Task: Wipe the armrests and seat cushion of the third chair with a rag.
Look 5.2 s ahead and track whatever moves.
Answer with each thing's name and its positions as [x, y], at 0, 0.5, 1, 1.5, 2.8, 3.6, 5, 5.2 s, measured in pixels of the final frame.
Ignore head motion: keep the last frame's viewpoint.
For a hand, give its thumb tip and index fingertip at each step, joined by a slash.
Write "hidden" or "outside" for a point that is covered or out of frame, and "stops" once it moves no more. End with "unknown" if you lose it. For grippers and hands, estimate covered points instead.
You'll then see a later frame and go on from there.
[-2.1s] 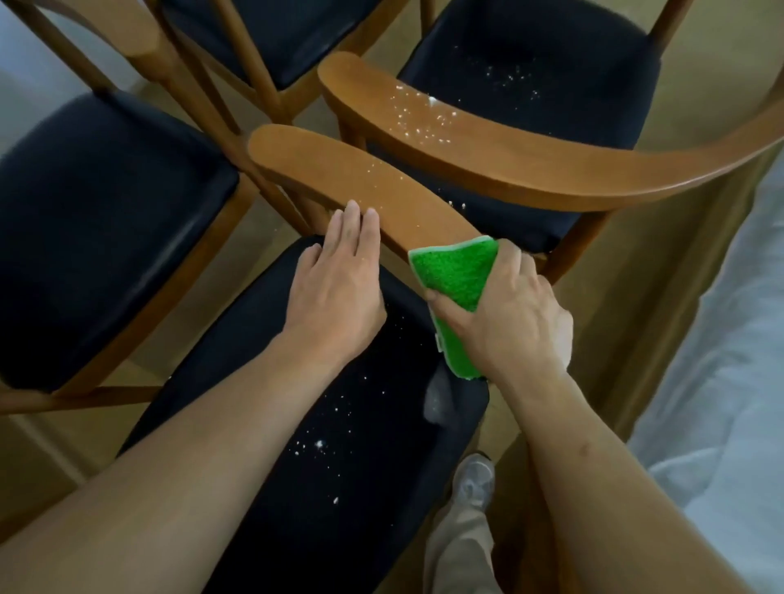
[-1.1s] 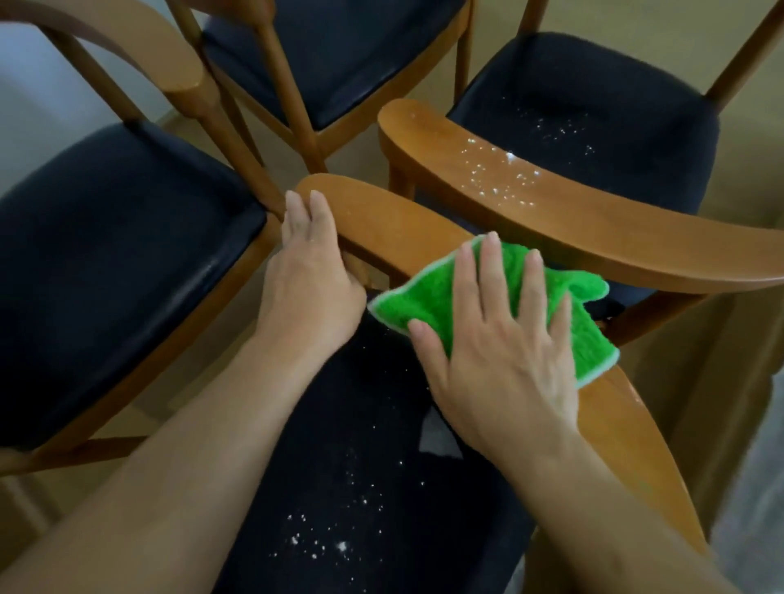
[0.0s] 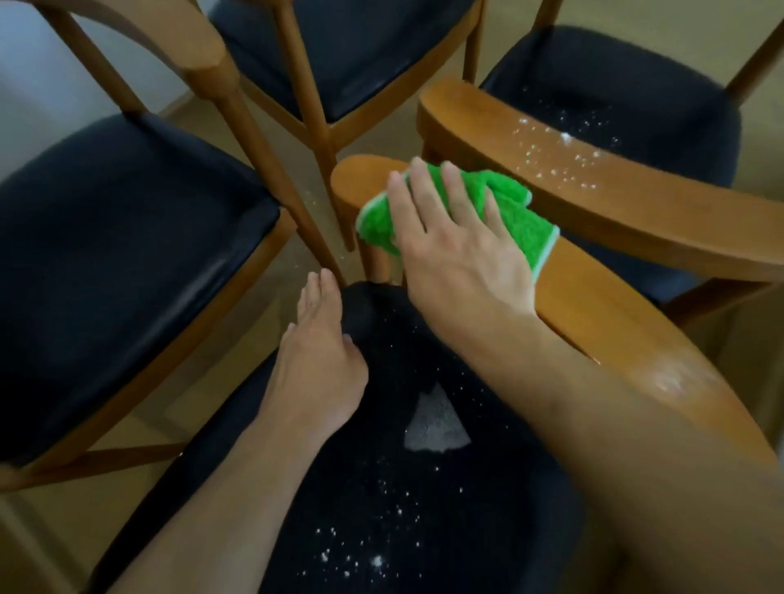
green cleaning rag: [466, 214] [374, 375] [353, 355] [326, 391] [214, 448] [186, 584] [328, 436] [390, 405]
left hand: [342, 329]/[319, 257] [282, 444]/[255, 399] [253, 589]/[162, 479] outside/[165, 482] outside/[94, 557] outside/[94, 573] outside outside/[172, 578]
right hand: [420, 239]/[411, 171] [389, 322]/[368, 338] [342, 369]/[342, 328] [298, 423]/[294, 374] [153, 493]/[160, 449] outside [343, 473]/[318, 430] [363, 436]/[369, 385]

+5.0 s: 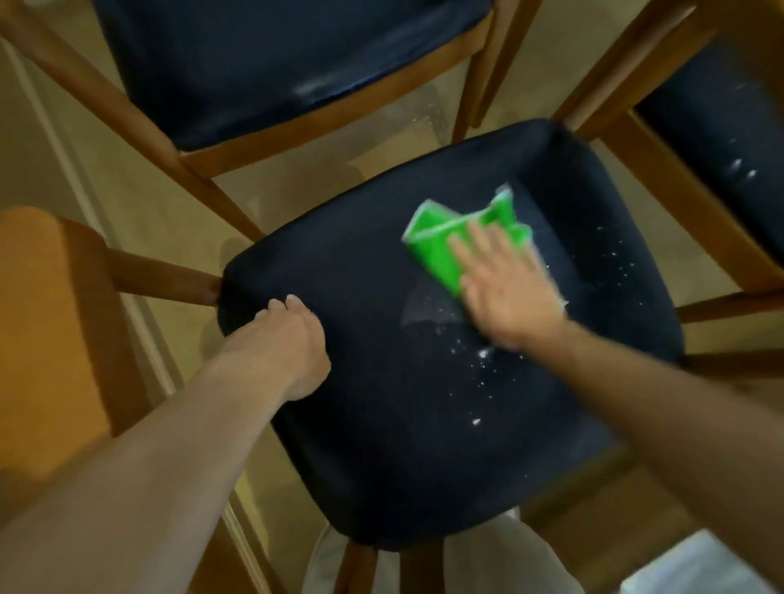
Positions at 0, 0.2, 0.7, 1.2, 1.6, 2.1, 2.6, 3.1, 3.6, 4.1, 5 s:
green cleaning rag: [468, 242] [540, 237] [509, 255] [492, 267] [458, 318] [488, 322] [441, 401] [438, 420] [595, 337] [546, 385] [641, 271]
left hand: [305, 343]/[278, 295] [325, 351]/[300, 292] [346, 352]/[321, 298] [340, 349]/[333, 320] [359, 348]/[340, 311] [342, 356]/[333, 308] [345, 346]/[334, 308] [348, 349]/[337, 309] [358, 351]/[334, 309] [355, 351]/[329, 306] [381, 360]/[335, 331]
right hand: [468, 279]/[458, 234] [501, 256]/[524, 213] [490, 284]/[497, 239] [481, 293]/[476, 250] [467, 355]/[438, 307] [484, 357]/[473, 312] [429, 452]/[410, 398] [412, 467]/[415, 407] [536, 362]/[574, 335] [508, 410]/[527, 369] [623, 285]/[655, 263]

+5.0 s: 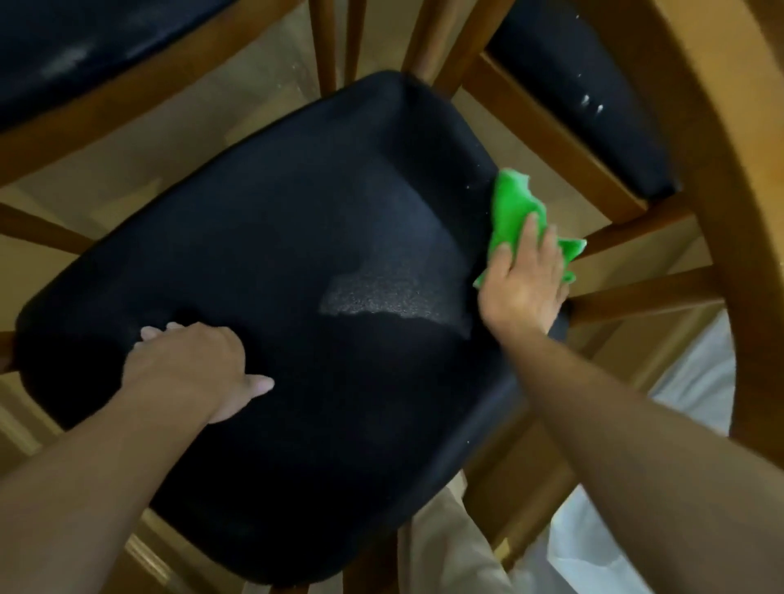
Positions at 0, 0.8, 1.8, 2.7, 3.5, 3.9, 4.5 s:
green cleaning rag: [522, 227] [486, 169] [388, 220] [417, 103] [317, 167] [269, 324] [239, 496]
left hand: [265, 384]/[206, 360] [268, 376]/[206, 351] [266, 378]/[207, 357] [259, 385]/[172, 343] [266, 381]/[201, 352] [228, 441]/[177, 430] [74, 514]/[30, 422]
right hand: [507, 245]/[534, 217] [451, 180]/[477, 147] [402, 276]/[384, 232] [394, 128]/[398, 85] [288, 209]/[276, 159] [292, 365]/[252, 336] [268, 551]/[212, 550]

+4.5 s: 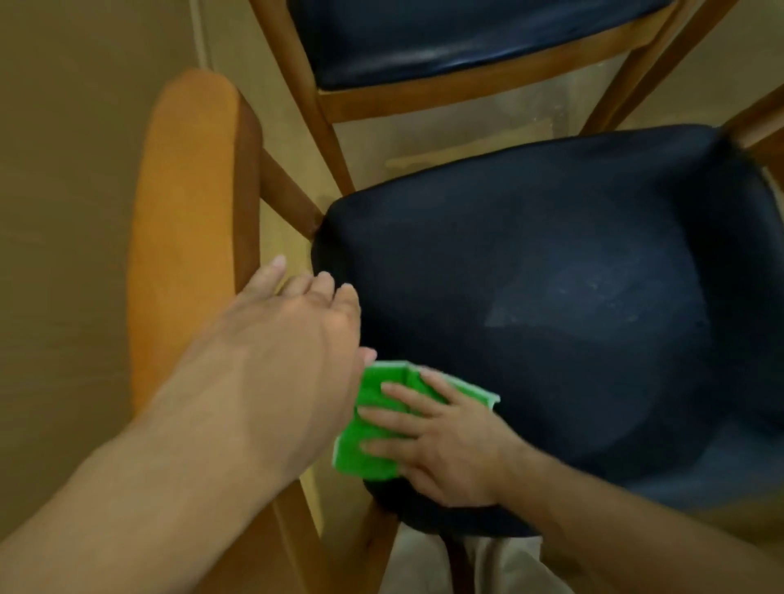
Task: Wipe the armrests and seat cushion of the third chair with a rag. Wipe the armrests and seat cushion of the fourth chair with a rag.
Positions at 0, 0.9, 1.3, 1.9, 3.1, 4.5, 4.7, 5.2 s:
green cleaning rag: [398, 414] [305, 209] hidden hidden [445, 450] [499, 559] outside hidden
left hand: [378, 336]/[369, 265] [368, 355]/[347, 388] unknown
right hand: [402, 471]/[362, 440] [320, 188]/[314, 175] unknown

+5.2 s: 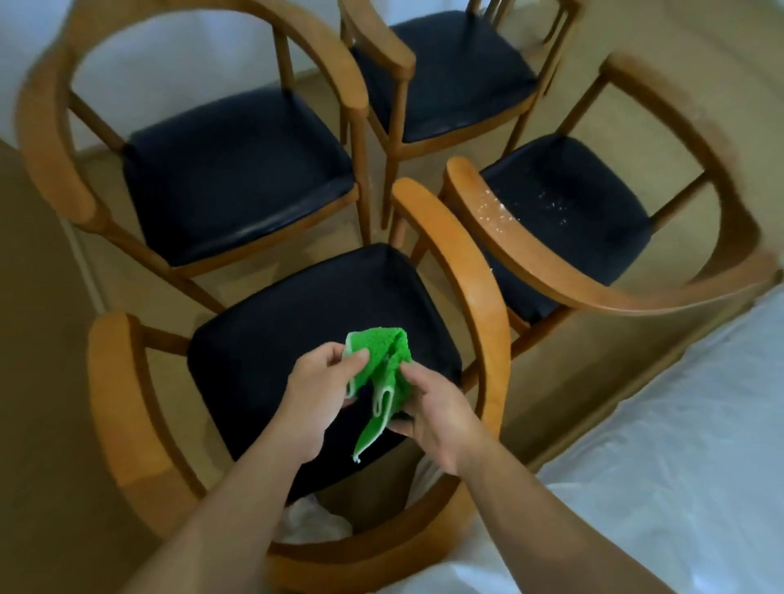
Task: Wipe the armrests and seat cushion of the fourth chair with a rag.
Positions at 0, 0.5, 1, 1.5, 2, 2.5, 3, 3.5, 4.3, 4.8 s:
green cleaning rag: [379, 374] [484, 293] [549, 299] [584, 223] [516, 250] [466, 192] [496, 234] [452, 191] [456, 193] [508, 256]
left hand: [364, 351]/[369, 364] [504, 300]/[509, 309] [610, 335]/[581, 344] [563, 262]/[570, 277] [464, 240]/[440, 222] stops
right hand: [398, 366]/[370, 364] [501, 322]/[475, 314] [564, 262]/[520, 280] [583, 208]/[575, 233] [531, 260]/[514, 256] [458, 203]/[451, 180] [501, 265]/[488, 238] [444, 161]/[442, 151] [446, 175]/[447, 157] [511, 277]/[514, 245]

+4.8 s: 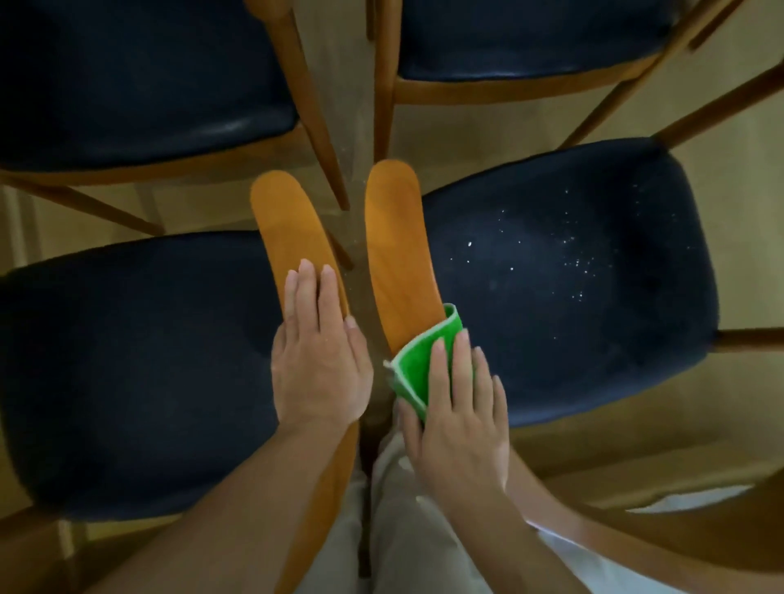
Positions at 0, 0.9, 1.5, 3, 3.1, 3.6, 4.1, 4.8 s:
green cleaning rag: [425, 361] [498, 455] [510, 487] [446, 249] [451, 309] [461, 289] [485, 214] [458, 230]
left hand: [345, 316]/[321, 270] [490, 356]/[463, 307] [480, 350]/[457, 307] [457, 342]/[421, 300] stops
right hand: [410, 400]/[444, 344] [535, 437]/[517, 457] [508, 398]/[501, 446] [406, 301]/[386, 275] [435, 367]/[409, 342] [434, 331]/[415, 295] [458, 232]/[448, 203] [438, 258]/[421, 222]

